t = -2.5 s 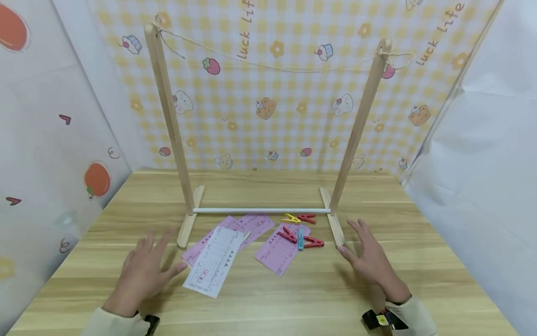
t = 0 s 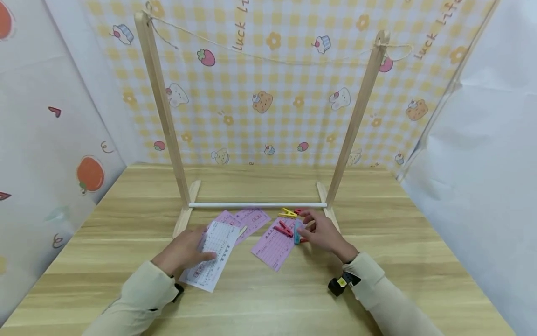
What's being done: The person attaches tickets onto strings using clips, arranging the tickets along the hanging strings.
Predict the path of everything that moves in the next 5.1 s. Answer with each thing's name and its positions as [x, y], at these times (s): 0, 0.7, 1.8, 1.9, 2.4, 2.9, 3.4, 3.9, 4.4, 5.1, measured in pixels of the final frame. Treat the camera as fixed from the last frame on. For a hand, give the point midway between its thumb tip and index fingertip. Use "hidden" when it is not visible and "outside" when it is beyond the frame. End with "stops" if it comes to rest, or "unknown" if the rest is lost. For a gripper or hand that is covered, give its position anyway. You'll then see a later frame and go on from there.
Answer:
white ticket: [212, 255] [212, 255] [211, 254] [212, 253] [211, 252] [211, 246] [210, 240] [211, 229] [210, 219] [209, 210]
teal clip: [296, 233] [297, 235] [297, 235] [297, 234] [296, 235] [297, 234] [296, 232] [296, 229] [296, 223] [293, 213]
left hand: [207, 244] [209, 251] [202, 252] [203, 250] [199, 239] [201, 229] [202, 224] [201, 216] [199, 208] [197, 198]
right hand: [295, 225] [292, 227] [291, 228] [291, 227] [290, 228] [291, 226] [291, 227] [291, 223] [291, 217] [289, 209]

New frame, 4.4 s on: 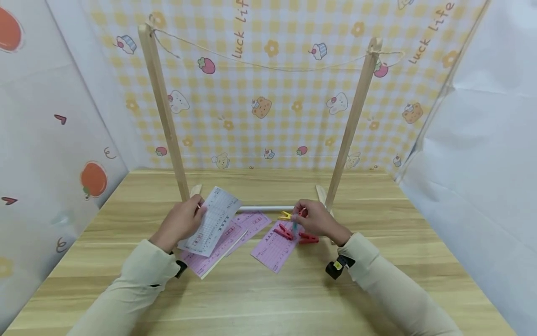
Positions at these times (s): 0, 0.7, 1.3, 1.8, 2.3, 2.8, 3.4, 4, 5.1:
white ticket: [211, 221] [210, 212] [212, 200] [212, 189] [214, 176] [216, 166] [216, 154] [213, 143] [206, 128]
teal clip: [295, 225] [293, 215] [290, 206] [287, 198] [284, 191] [281, 183] [276, 172] [270, 160] [251, 131]
left hand: [200, 210] [198, 200] [197, 188] [196, 178] [198, 166] [198, 157] [196, 145] [192, 135] [185, 120]
right hand: [290, 219] [288, 211] [284, 201] [281, 194] [279, 186] [276, 176] [271, 163] [265, 152] [245, 120]

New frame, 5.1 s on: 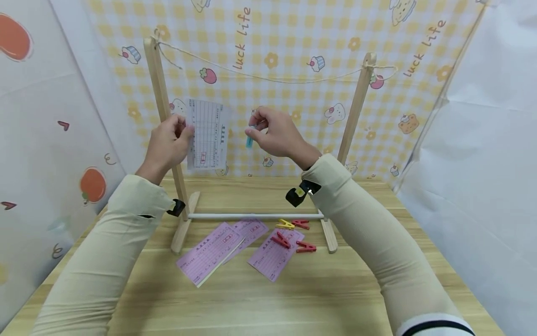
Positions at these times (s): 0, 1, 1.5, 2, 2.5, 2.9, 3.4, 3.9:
white ticket: [207, 135] [200, 119] [192, 109] [189, 103] [189, 100] stops
teal clip: [250, 139] [232, 115] [223, 99] [218, 76] [209, 55] [207, 50] [202, 50] [199, 49]
left hand: [186, 127] [176, 107] [168, 98] [165, 92] [165, 88] stops
right hand: [244, 128] [224, 101] [216, 84] [211, 67] [211, 49] [213, 38] [209, 34] [204, 33]

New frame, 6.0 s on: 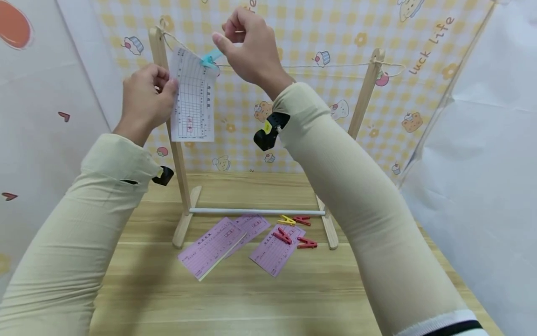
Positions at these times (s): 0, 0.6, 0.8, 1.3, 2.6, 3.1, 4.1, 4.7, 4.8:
white ticket: [192, 96] [195, 101] [195, 103] [201, 106] [205, 103] stops
left hand: [169, 80] [173, 85] [173, 88] [176, 91] [180, 132] [183, 150] [199, 186] [203, 205] [203, 207]
right hand: [217, 34] [242, 46] [246, 47] [256, 64] [284, 119] [290, 144] [300, 179] [301, 202] [301, 206]

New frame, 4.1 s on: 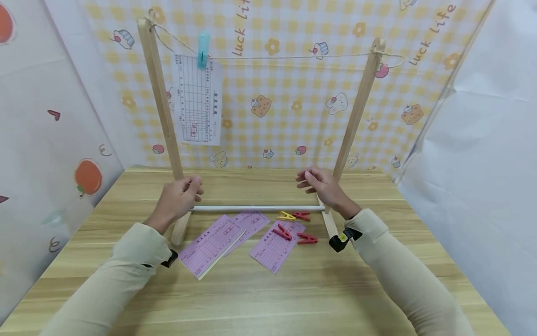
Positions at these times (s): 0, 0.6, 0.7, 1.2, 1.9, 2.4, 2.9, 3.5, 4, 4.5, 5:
pink ticket: [211, 245] [211, 245] [211, 245] [211, 245] [212, 245] [211, 244] [211, 244] [212, 242] [213, 240] [214, 238] [227, 221]
red clip: [307, 239] [307, 239] [307, 239] [307, 239] [305, 237] [305, 237] [305, 237] [306, 236] [308, 234] [307, 229] [307, 218]
left hand: [196, 184] [200, 203] [201, 205] [203, 223] [202, 241] [200, 242] [200, 243] [201, 236] [204, 229] [209, 222] [216, 211]
right hand: [298, 175] [300, 198] [300, 202] [300, 225] [300, 239] [299, 240] [299, 241] [300, 239] [301, 239] [300, 233] [299, 222]

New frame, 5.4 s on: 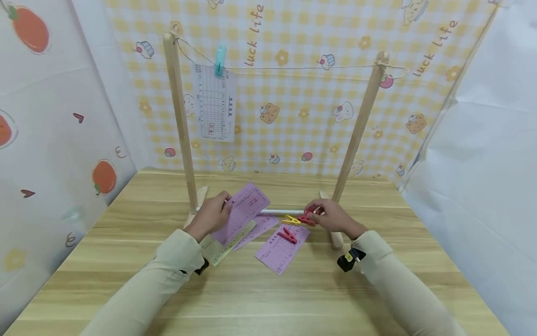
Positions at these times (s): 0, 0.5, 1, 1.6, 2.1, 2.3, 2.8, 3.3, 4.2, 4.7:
pink ticket: [238, 214] [243, 206] [248, 194] [253, 181] [255, 172] [257, 169] [258, 162] [259, 157] [258, 145] [256, 139]
red clip: [310, 214] [307, 203] [306, 198] [302, 188] [300, 178] [300, 175] [300, 170] [299, 163] [294, 151] [294, 144]
left hand: [228, 205] [230, 199] [233, 188] [237, 176] [238, 166] [238, 163] [239, 157] [240, 153] [236, 142] [236, 136]
right hand: [305, 216] [303, 207] [300, 198] [297, 186] [294, 175] [295, 173] [294, 167] [294, 160] [289, 147] [288, 139]

